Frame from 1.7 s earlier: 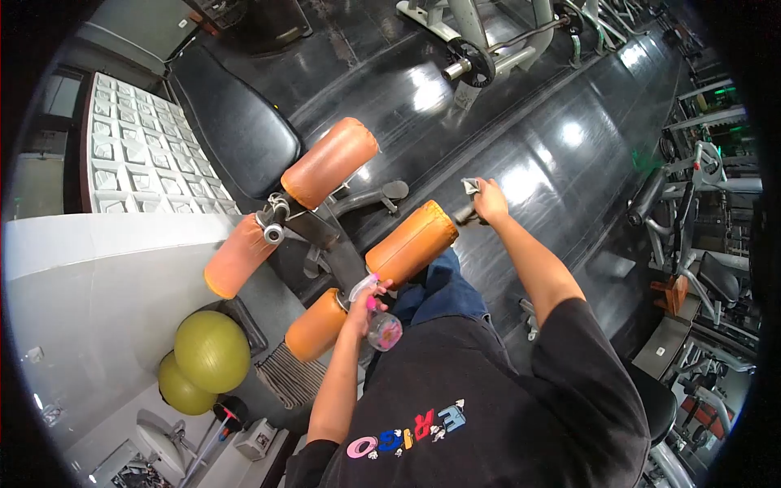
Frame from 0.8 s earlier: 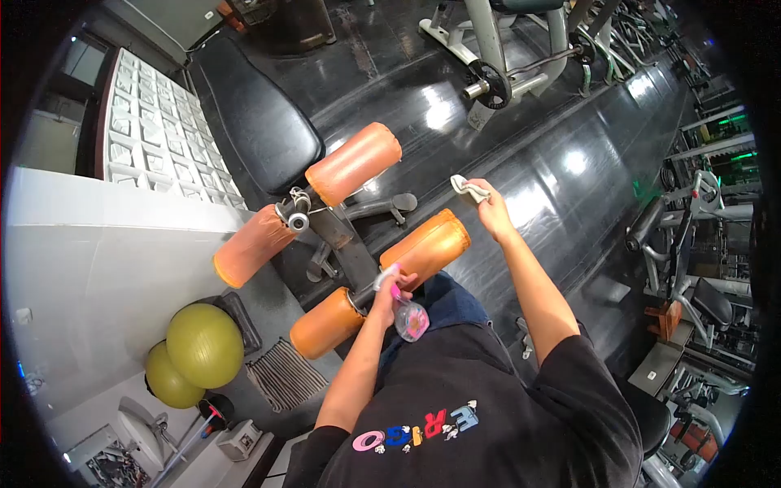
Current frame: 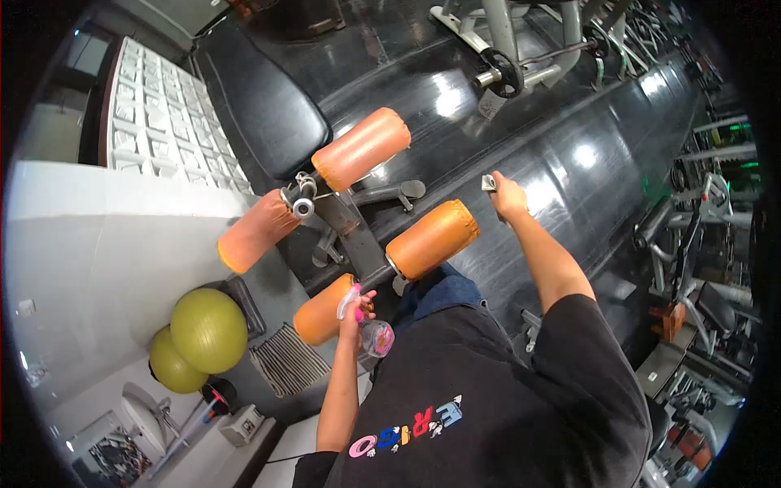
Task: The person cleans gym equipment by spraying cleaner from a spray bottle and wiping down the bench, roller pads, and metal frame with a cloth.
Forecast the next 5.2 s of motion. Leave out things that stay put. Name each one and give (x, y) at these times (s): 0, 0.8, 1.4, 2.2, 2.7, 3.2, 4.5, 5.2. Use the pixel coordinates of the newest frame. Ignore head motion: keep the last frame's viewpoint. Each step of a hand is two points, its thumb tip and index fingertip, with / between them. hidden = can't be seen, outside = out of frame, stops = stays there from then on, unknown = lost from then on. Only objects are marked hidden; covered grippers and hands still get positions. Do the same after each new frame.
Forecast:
clear spray bottle with pink nozzle: (370, 328) (408, 284) (373, 348) (343, 320) (335, 340) (339, 332) stops
light gray cleaning cloth: (489, 184) (514, 208) (424, 211) (416, 288) (394, 276) (363, 268) (341, 247) (341, 242)
left hand: (358, 295)/(367, 296) (406, 242)/(408, 241) (359, 313)/(361, 310) (350, 299)/(357, 308) (341, 303)/(348, 309) (331, 299)/(342, 299) stops
right hand: (489, 192)/(492, 184) (507, 196)/(510, 192) (426, 209)/(413, 198) (420, 294)/(414, 280) (398, 275)/(393, 260) (373, 285)/(350, 272) (357, 246)/(343, 236) (343, 244)/(351, 238)

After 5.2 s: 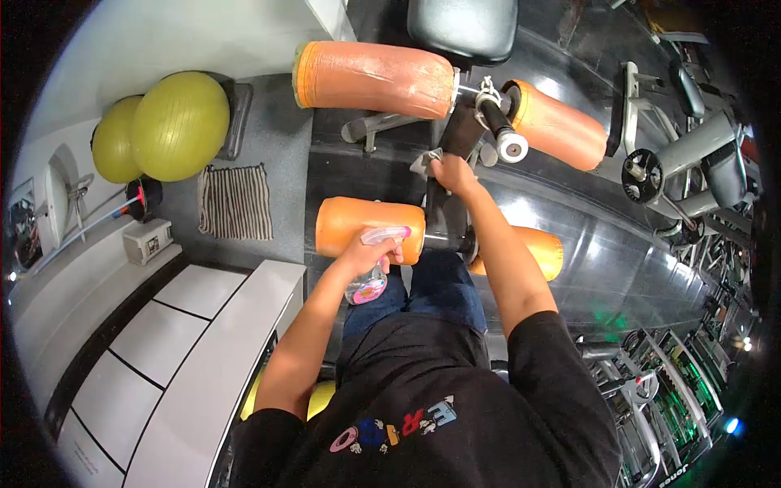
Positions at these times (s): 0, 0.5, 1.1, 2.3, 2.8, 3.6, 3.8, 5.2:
clear spray bottle with pink nozzle: (370, 272) (370, 272) (426, 244) (379, 264) (380, 260) (378, 250) (377, 251) (391, 264)
light gray cleaning cloth: (427, 162) (457, 129) (477, 194) (449, 131) (447, 163) (428, 142) (416, 189) (462, 210)
left hand: (398, 241)/(405, 241) (399, 239)/(406, 242) (431, 185)/(437, 202) (363, 217)/(379, 231) (360, 224)/(378, 234) (358, 230)/(381, 241) (359, 231)/(381, 242) (365, 228)/(381, 238)
right hand: (430, 168)/(439, 167) (461, 146)/(457, 124) (483, 200)/(472, 185) (456, 154)/(452, 124) (454, 175)/(444, 150) (411, 159)/(408, 155) (426, 196)/(415, 189) (471, 227)/(468, 215)

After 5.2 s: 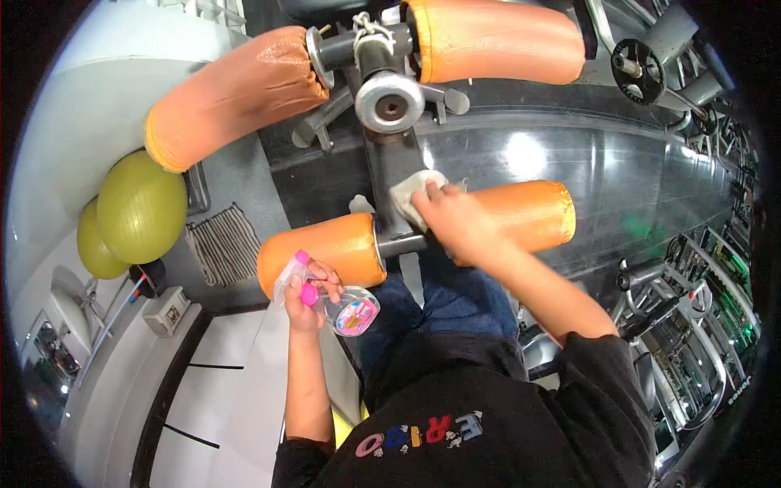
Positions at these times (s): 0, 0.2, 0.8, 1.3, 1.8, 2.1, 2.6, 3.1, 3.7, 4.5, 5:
clear spray bottle with pink nozzle: (339, 305) (339, 307) (380, 337) (331, 325) (322, 325) (322, 326) (324, 327) (331, 321) (332, 341) (282, 340) (271, 345)
light gray cleaning cloth: (417, 196) (425, 220) (414, 330) (435, 299) (437, 298) (414, 216) (404, 277) (416, 274) (421, 315) (364, 288) (314, 287)
left hand: (290, 278)/(319, 277) (288, 275)/(318, 277) (387, 312)/(388, 314) (321, 307)/(333, 298) (325, 291)/(335, 290) (327, 293)/(336, 290) (335, 302)/(345, 289) (339, 304)/(346, 293) (338, 325)/(342, 324) (264, 325)/(276, 317) (253, 332)/(263, 323)
right hand: (435, 215)/(427, 200) (426, 263)/(418, 249) (424, 339)/(419, 324) (441, 307)/(439, 294) (430, 305)/(432, 292) (411, 236)/(403, 212) (398, 290)/(394, 275) (435, 279)/(425, 256) (437, 322)/(432, 302) (346, 310)/(336, 295) (329, 311)/(313, 309)

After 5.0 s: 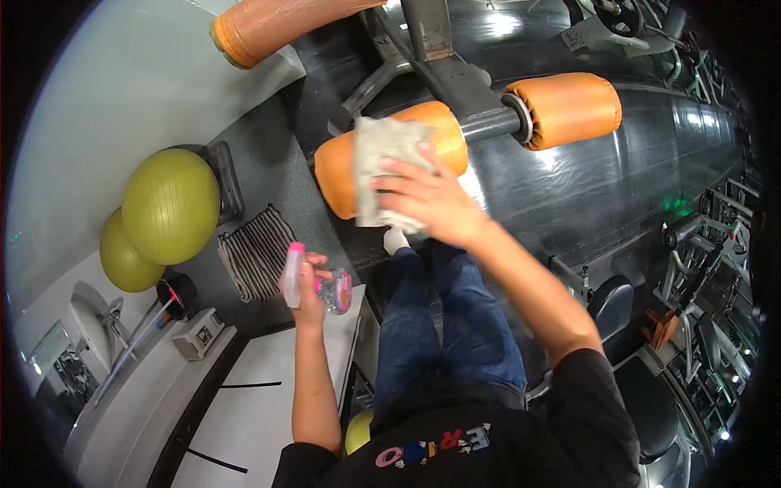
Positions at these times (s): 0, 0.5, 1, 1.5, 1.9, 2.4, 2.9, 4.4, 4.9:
clear spray bottle with pink nozzle: (325, 287) (331, 283) (349, 257) (380, 266) (349, 282) (398, 235) (411, 253) (361, 238) (372, 247)
light gray cleaning cloth: (388, 171) (430, 154) (461, 166) (424, 136) (405, 142) (404, 115) (399, 155) (368, 112) (395, 98)
left hand: (300, 264)/(313, 260) (323, 265)/(333, 259) (340, 241)/(358, 216) (380, 244)/(387, 233) (351, 269)/(359, 257) (408, 220)/(402, 208) (418, 241)/(407, 229) (337, 213)/(354, 208) (361, 224)/(370, 219)
right hand: (407, 210)/(388, 201) (422, 189)/(395, 151) (496, 153)/(477, 143) (415, 163)/(400, 131) (427, 134)/(415, 140) (403, 128)/(385, 107) (427, 138)/(411, 136) (384, 132)/(371, 116) (411, 127)/(395, 106)

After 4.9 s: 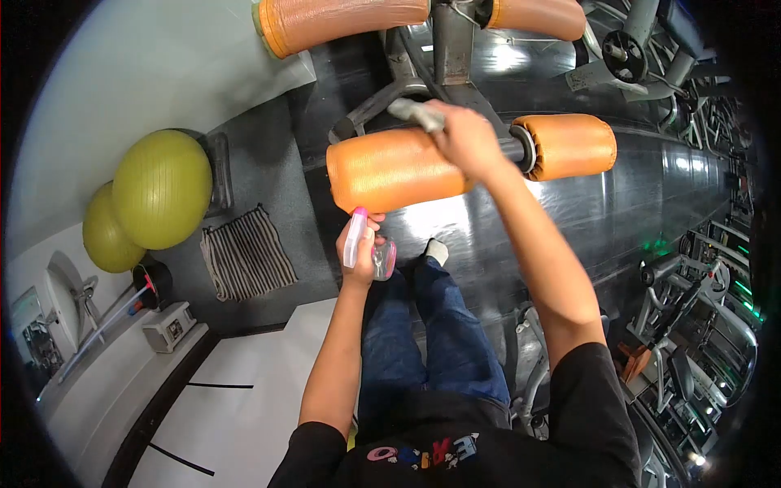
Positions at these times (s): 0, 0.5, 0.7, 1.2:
clear spray bottle with pink nozzle: (373, 254) (347, 262) (352, 236) (358, 246)
light gray cleaning cloth: (417, 115) (488, 164) (490, 103) (341, 154)
left hand: (366, 230)/(374, 227) (341, 247)/(352, 230) (371, 214)/(376, 200) (380, 238)/(379, 232)
right hand: (428, 144)/(416, 122) (503, 169)/(491, 157) (496, 131)/(488, 112) (368, 175)/(348, 153)

